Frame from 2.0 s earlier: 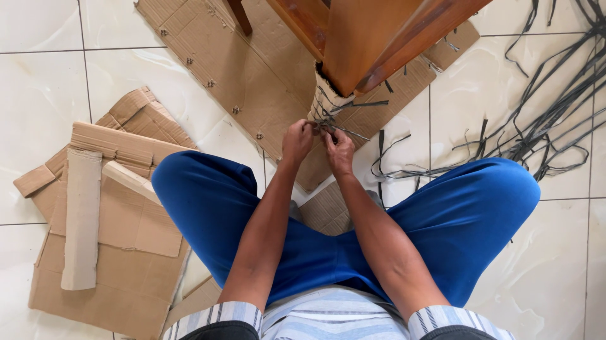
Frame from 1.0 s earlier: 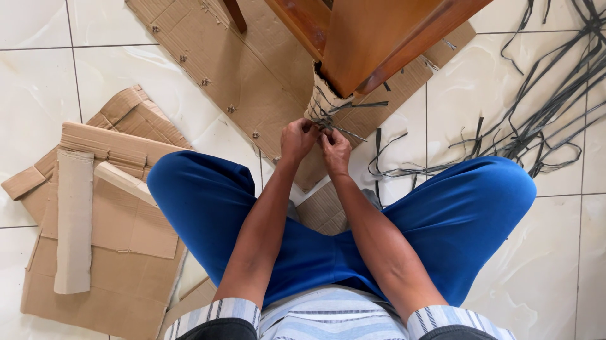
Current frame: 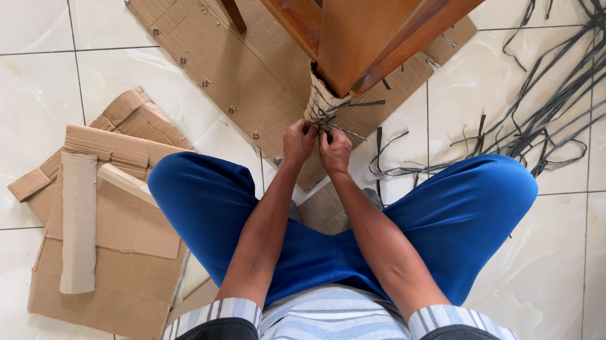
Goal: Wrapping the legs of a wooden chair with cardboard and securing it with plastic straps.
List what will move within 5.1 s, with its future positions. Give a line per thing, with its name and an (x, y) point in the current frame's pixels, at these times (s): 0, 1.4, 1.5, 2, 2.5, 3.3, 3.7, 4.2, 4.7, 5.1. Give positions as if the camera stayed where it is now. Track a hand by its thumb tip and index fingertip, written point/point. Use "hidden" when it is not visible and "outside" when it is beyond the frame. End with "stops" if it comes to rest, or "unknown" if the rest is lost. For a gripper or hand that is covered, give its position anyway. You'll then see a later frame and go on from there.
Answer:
thin dark plastic strap: (386, 146) (386, 146) (386, 146) (386, 146) (386, 146) (386, 146) (386, 146) (386, 146) (386, 146) (371, 155)
left hand: (315, 126)/(315, 127) (314, 128)/(314, 124) (313, 127)/(314, 124) (315, 123)/(315, 120) (312, 120)/(312, 119) (318, 126)/(319, 126) (320, 133)/(317, 130) (336, 145)/(330, 143) (365, 159)/(361, 157) (364, 158)/(362, 155)
right hand: (323, 132)/(324, 129) (321, 126)/(320, 132) (320, 125)/(319, 130) (324, 136)/(321, 137) (323, 138)/(321, 140) (323, 141)/(322, 143) (322, 162)/(323, 162) (350, 174)/(349, 173) (366, 184)/(367, 176) (365, 176)/(364, 173)

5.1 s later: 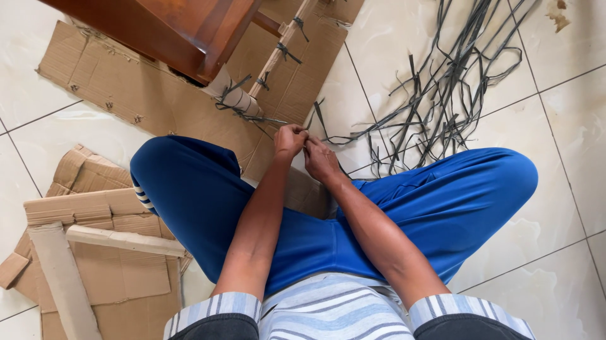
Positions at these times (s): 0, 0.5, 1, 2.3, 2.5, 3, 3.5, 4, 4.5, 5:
thin dark plastic strap: (310, 126) (307, 126) (281, 124) (265, 108) (266, 108) (267, 126) (275, 123) (278, 129) stops
left hand: (305, 132)/(304, 130) (288, 131)/(284, 130) (261, 120)/(252, 115) (249, 113)/(249, 116) (247, 122)/(246, 125) (251, 124)/(251, 125) (260, 128)/(258, 126) (266, 129)/(267, 129) (266, 134)/(267, 135) (269, 130)/(270, 135)
right hand: (305, 148)/(305, 145) (304, 142)/(305, 141) (290, 124)/(289, 123) (268, 102)/(267, 100) (275, 103)/(274, 100) (278, 123)/(277, 122) (277, 130)/(276, 126) (269, 141)/(267, 137) (274, 137)/(270, 131) (265, 129)/(267, 125)

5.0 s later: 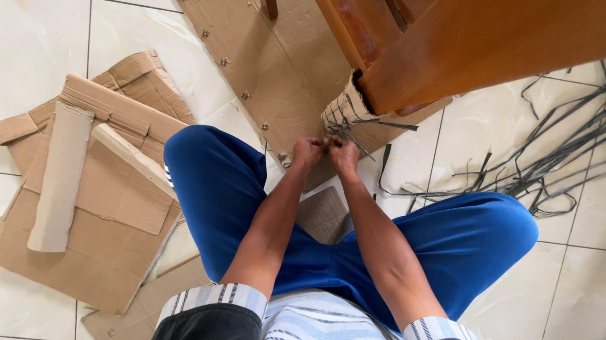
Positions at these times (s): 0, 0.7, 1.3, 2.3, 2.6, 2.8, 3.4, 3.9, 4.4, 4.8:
left hand: (327, 143)/(323, 146) (318, 141)/(317, 142) (318, 129)/(320, 136) (319, 143)/(320, 140) (313, 139)/(313, 136) (313, 135)/(311, 133) (309, 132)/(311, 131) (308, 138)/(310, 142) (315, 140)/(316, 141) (314, 127)/(317, 126)
right hand: (328, 142)/(330, 138) (325, 147)/(325, 148) (330, 144)/(331, 143) (330, 145)/(330, 141) (331, 143)/(333, 145) (339, 141)/(342, 145) (338, 143)/(342, 143) (326, 138)/(325, 137) stops

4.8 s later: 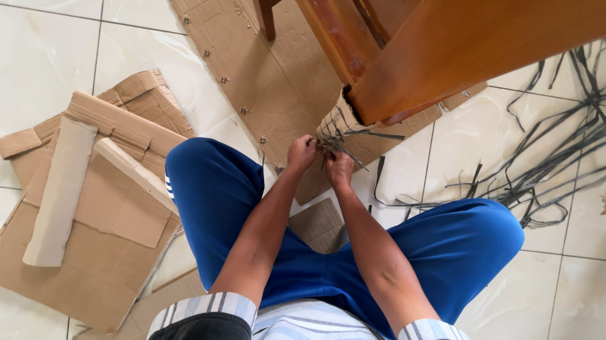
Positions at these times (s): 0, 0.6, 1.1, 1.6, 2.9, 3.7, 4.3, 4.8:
thin dark plastic strap: (323, 147) (326, 152) (326, 151) (326, 151) (324, 149) (323, 150) (328, 146) (343, 147)
left hand: (314, 141)/(317, 140) (321, 145)/(320, 148) (321, 146)/(319, 150) (322, 154)/(321, 151) (313, 145)/(317, 143) (311, 143)/(313, 138) (319, 139)/(321, 131) (321, 136)/(325, 126)
right hand: (326, 152)/(327, 153) (327, 153)/(331, 158) (329, 150)/(335, 157) (328, 156)/(324, 151) (331, 159)/(331, 159) (327, 170)/(326, 165) (337, 163)/(337, 157) (363, 155)/(367, 147)

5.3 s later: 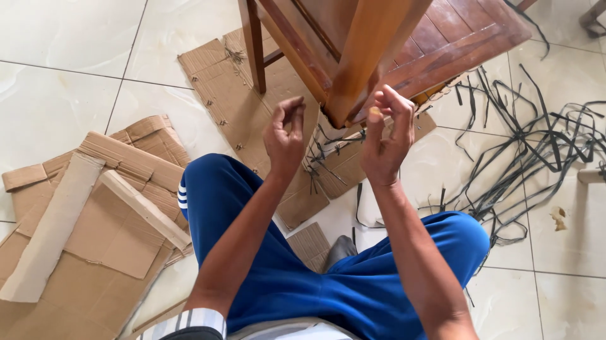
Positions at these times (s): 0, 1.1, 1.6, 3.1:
wooden chair: (369, 59) (372, 39) (360, 29) (393, 50)
left hand: (301, 109)/(303, 100) outside outside (298, 119)/(272, 93)
right hand: (375, 110)/(383, 87) (345, 103)/(357, 88) (337, 98)/(351, 85) (490, 91)/(519, 72)

